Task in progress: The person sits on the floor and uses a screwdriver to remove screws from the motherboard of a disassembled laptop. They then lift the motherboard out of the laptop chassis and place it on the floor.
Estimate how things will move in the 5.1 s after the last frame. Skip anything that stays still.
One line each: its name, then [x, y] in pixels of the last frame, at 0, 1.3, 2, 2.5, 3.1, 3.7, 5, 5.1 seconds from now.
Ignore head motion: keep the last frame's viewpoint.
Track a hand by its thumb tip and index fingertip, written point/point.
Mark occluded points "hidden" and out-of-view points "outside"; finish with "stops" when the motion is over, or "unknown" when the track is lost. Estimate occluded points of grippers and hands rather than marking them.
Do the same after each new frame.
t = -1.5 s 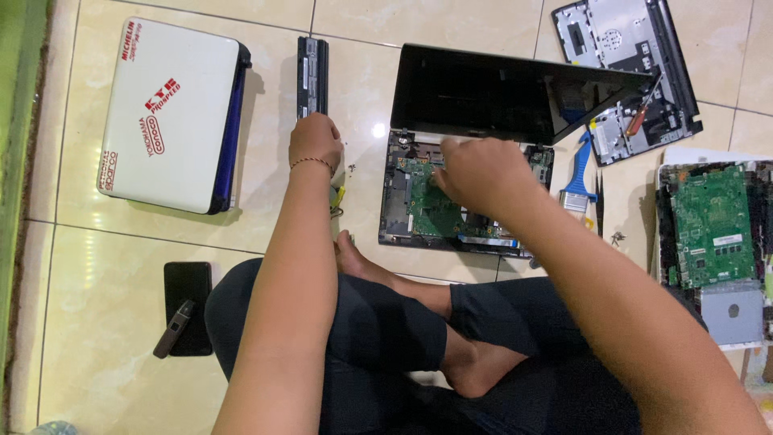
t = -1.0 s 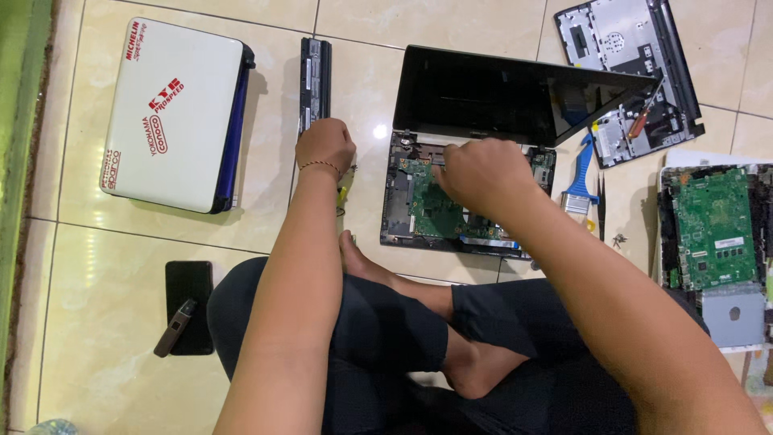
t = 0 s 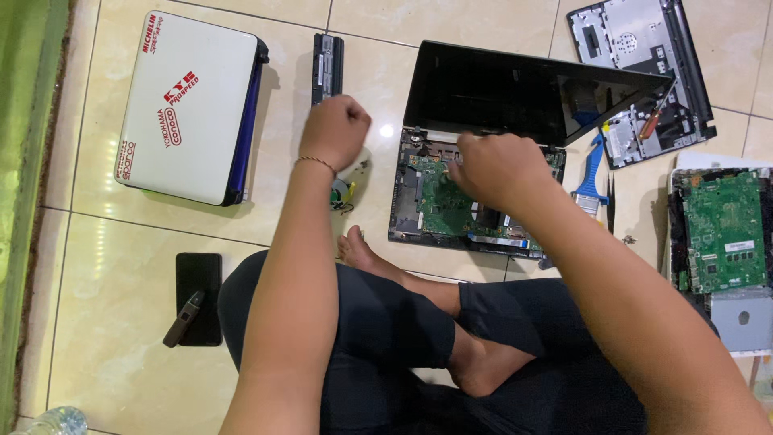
black and silver screwdriver: hidden [556, 187] [549, 185] [547, 185] [533, 176] [525, 175] [471, 166] hidden
left hand: [363, 122]/[367, 129] [404, 173]/[399, 178] [389, 180]/[384, 182] [469, 171]/[471, 171] [458, 220]/[458, 215] [460, 214]/[456, 213] [459, 223]/[455, 217] [457, 224]/[456, 218]
right hand: [451, 168]/[468, 151] [551, 181]/[560, 183] [545, 179]/[552, 181] [547, 178]/[553, 181] [514, 168]/[525, 166] [513, 171]/[521, 169] [474, 155]/[497, 153] [480, 162]/[478, 151]

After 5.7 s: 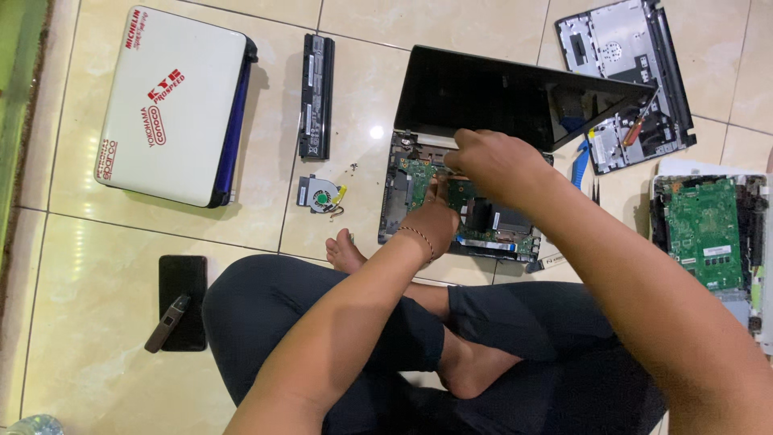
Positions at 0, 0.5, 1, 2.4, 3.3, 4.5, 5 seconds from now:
black and silver screwdriver: hidden hidden [550, 174] [570, 200] [476, 175] hidden hidden
left hand: [437, 234]/[440, 232] [452, 232]/[444, 226] [454, 210]/[455, 213] [469, 184]/[472, 166] [419, 182]/[426, 186] [417, 185]/[423, 187] [416, 181]/[426, 180]
right hand: [472, 170]/[464, 168] [462, 165]/[458, 148] [532, 170]/[542, 167] [567, 191]/[587, 188] [467, 176]/[476, 168] [440, 178]/[458, 172] [438, 177]/[450, 155]

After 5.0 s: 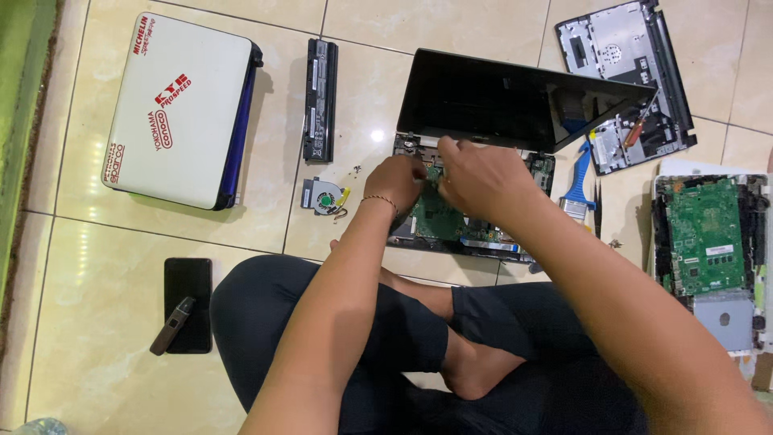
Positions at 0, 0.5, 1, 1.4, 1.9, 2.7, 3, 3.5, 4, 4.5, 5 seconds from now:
black and silver screwdriver: hidden hidden hidden hidden hidden hidden [504, 160] [542, 171] [551, 166] [549, 169] [514, 186]
left hand: [418, 183]/[428, 181] [439, 182]/[449, 145] [375, 158]/[368, 149] [353, 164]/[355, 160] [332, 146]/[333, 140] [380, 181]/[379, 179] [381, 172]/[377, 175] [445, 165]/[446, 164] [452, 151]/[457, 156] [456, 159]/[458, 163] [429, 191]/[441, 181]
right hand: [440, 178]/[452, 156] [438, 177]/[450, 149] [437, 181]/[453, 152] [449, 173]/[465, 163] [448, 177]/[459, 162] [453, 180]/[464, 168] [495, 174]/[510, 161] [524, 171]/[545, 161] [534, 166]/[557, 158] [541, 169]/[563, 156] [502, 189]/[522, 181]

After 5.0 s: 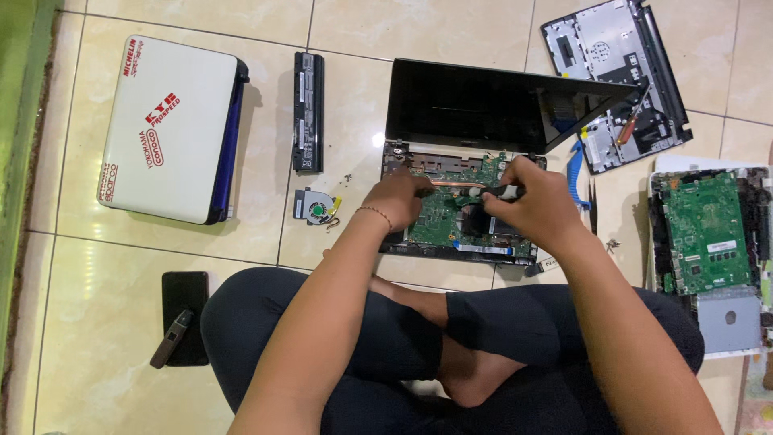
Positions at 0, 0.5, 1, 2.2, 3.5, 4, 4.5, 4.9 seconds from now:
black and silver screwdriver: [500, 192] [482, 189] [473, 193] hidden hidden hidden hidden hidden
left hand: [419, 199]/[431, 188] [421, 204]/[435, 190] [423, 205]/[435, 191] [324, 149]/[328, 147] [433, 191]/[425, 189] [426, 185]/[427, 181] [419, 178]/[425, 177] [424, 178]/[424, 178]
right hand: [488, 196]/[508, 187] [472, 197]/[489, 184] [464, 199]/[480, 186] [456, 193]/[469, 180] [455, 184]/[464, 172] [458, 187]/[469, 168] [458, 189]/[469, 176] [457, 188]/[468, 178]

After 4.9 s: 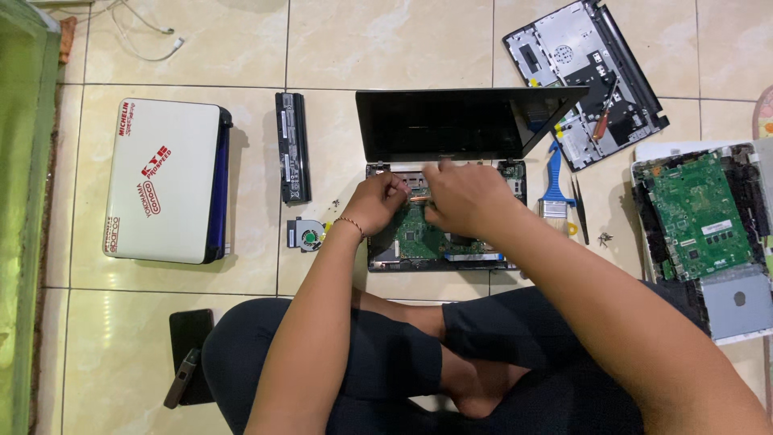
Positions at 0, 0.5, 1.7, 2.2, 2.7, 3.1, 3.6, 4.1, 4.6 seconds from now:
black and silver screwdriver: hidden hidden hidden hidden [476, 166] [487, 171] [485, 172] [475, 176] [436, 186]
left hand: [405, 194]/[405, 194] [403, 191]/[406, 190] [403, 196]/[404, 195] [401, 196]/[402, 194] [405, 180]/[412, 182] [405, 167]/[414, 173] [407, 167]/[414, 175] [394, 167]/[402, 182] [412, 203]/[394, 210]
right hand: [434, 200]/[445, 189] [432, 194]/[444, 182] [428, 191]/[448, 181] [434, 200]/[440, 179] [464, 174]/[479, 163] [475, 171]/[495, 161] [480, 169]/[497, 160] [463, 175]/[478, 162] [431, 188]/[443, 179]

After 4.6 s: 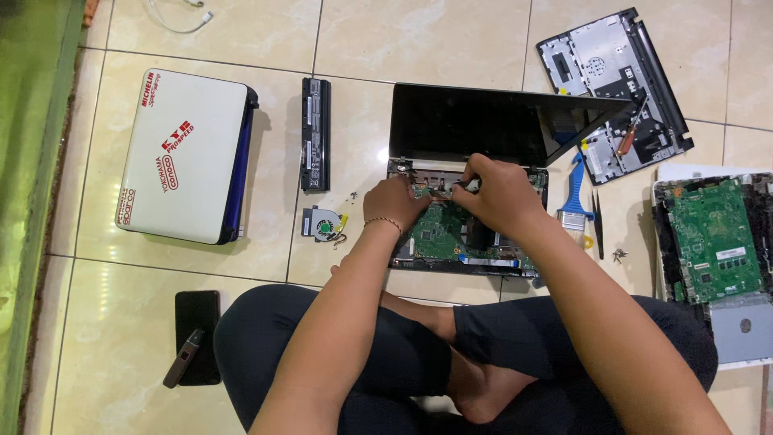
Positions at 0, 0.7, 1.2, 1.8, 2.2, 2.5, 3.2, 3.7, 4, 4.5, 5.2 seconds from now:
black and silver screwdriver: [461, 186] [458, 185] [428, 187] [429, 192] [426, 191] hidden hidden hidden hidden hidden hidden
left hand: [433, 201]/[413, 206] [435, 198]/[417, 206] [416, 195]/[416, 205] [419, 200]/[417, 204] [421, 201]/[417, 204] [415, 199]/[414, 203] stops
right hand: [456, 188]/[469, 179] [454, 185]/[466, 178] [435, 184]/[440, 167] [436, 187]/[441, 157] [443, 189]/[449, 166] [435, 186]/[437, 155] [435, 178]/[446, 159] [436, 181]/[452, 166] [438, 177]/[448, 155] [438, 184]/[439, 148] [434, 171]/[450, 163]

